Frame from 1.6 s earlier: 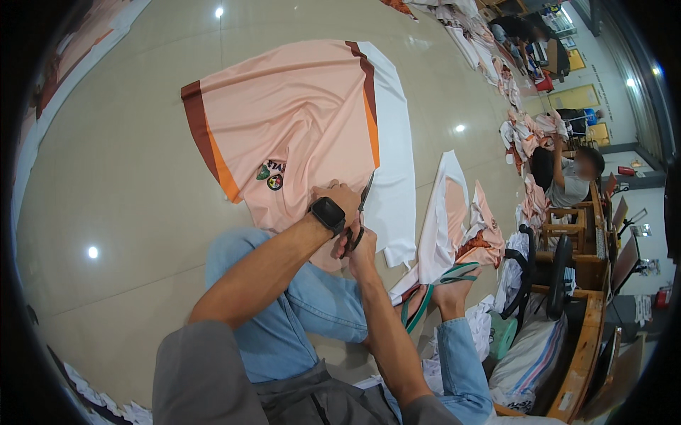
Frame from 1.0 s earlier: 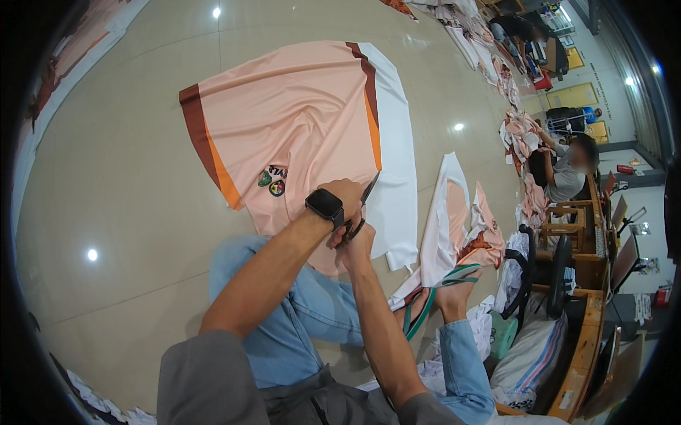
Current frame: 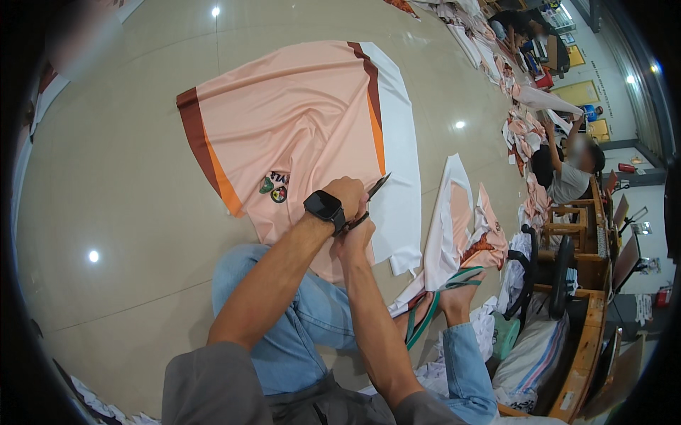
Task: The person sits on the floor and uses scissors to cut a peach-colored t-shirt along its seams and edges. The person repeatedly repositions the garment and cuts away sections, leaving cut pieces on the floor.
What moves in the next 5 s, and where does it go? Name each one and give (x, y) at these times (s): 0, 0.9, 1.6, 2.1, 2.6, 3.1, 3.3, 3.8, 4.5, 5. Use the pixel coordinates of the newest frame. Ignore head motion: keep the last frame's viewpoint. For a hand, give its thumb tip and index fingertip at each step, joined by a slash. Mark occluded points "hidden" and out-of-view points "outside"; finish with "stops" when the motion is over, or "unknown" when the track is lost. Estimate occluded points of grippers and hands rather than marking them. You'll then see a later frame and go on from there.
peach fabric panel with maroon and orange trim: (289, 138) (296, 137) (296, 151) (293, 151) (290, 151) stops
black scissors: (364, 203) (388, 240) (406, 263) (387, 271) (386, 249) (386, 239) (385, 239) (385, 223) (386, 200) (385, 184)
left hand: (351, 204)/(348, 204) (346, 188)/(350, 176) (358, 220)/(349, 203) (358, 236)/(365, 187) (355, 239)/(362, 184) unknown
right hand: (366, 195)/(346, 206) (371, 245)/(376, 248) (395, 283)/(410, 272) (391, 281)/(381, 291) (385, 260)/(376, 270) (386, 249)/(379, 262) (384, 246)/(378, 261) (384, 230)/(378, 245) (389, 204)/(379, 225) (388, 186)/(379, 210)

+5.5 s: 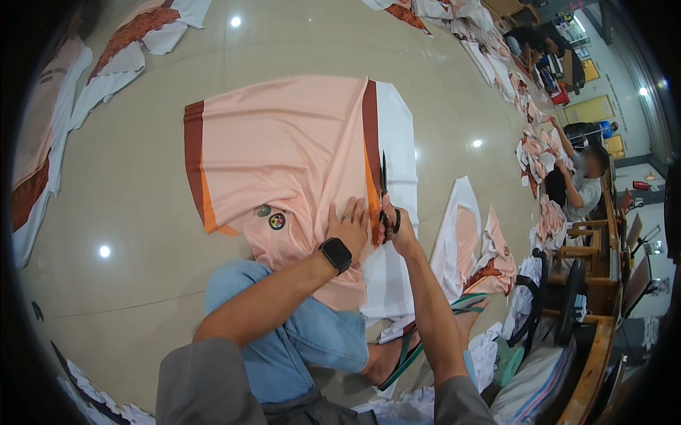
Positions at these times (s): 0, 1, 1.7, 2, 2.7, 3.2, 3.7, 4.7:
peach fabric panel with maroon and orange trim: (287, 173) (289, 178) (289, 183) (288, 185) (286, 189) (283, 190) (280, 191) (272, 163)
black scissors: (384, 192) (384, 160) (383, 140) (383, 132) (380, 118) (379, 109) (378, 103) (415, 292)
left hand: (354, 264)/(363, 210) (357, 255)/(365, 210) (361, 239)/(366, 214) (360, 242)/(365, 214) (359, 242)/(367, 216) (358, 246)/(366, 215) (358, 260)/(365, 215) (344, 211)/(341, 201)
right hand: (387, 196)/(378, 217) (386, 160)/(380, 184) (380, 139)/(380, 162) (385, 129)/(380, 154) (377, 115)/(378, 138) (375, 106)/(377, 128) (371, 103)/(377, 121) (405, 299)/(398, 307)

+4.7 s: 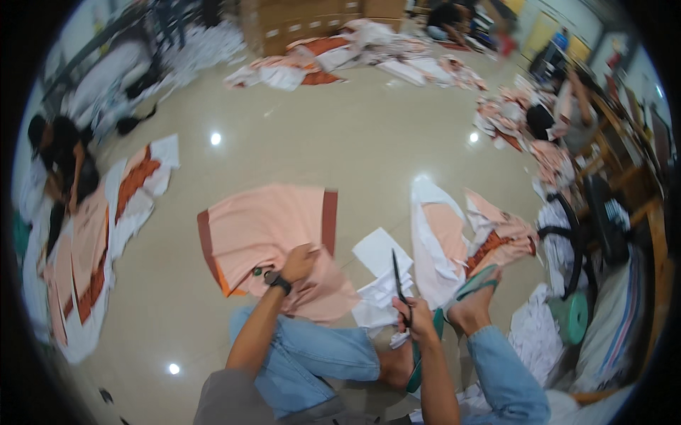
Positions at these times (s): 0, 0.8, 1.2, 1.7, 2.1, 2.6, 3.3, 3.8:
peach fabric panel with maroon and orange trim: (275, 244) (269, 230) (496, 207) (499, 216) stops
black scissors: (400, 291) (384, 325) (394, 318) (388, 319) (384, 323) (387, 324) (438, 290) (461, 285)
white fabric offcut strip: (381, 282) (381, 282) (381, 282) (381, 282) (381, 282) (381, 282) (381, 282) (355, 300)
left hand: (317, 253)/(315, 247) (321, 210)/(307, 205) (540, 215)/(542, 181) (456, 355)/(486, 311) (451, 381)/(487, 341) (456, 390)/(497, 343) (380, 249)/(374, 213) (365, 284)/(364, 269)
right hand: (391, 300)/(393, 310) (383, 335)/(399, 339) (381, 330)/(397, 336) (379, 333)/(393, 338) (374, 339)/(391, 343) (376, 339)/(394, 343) (426, 293)/(425, 304) (453, 286)/(445, 294)

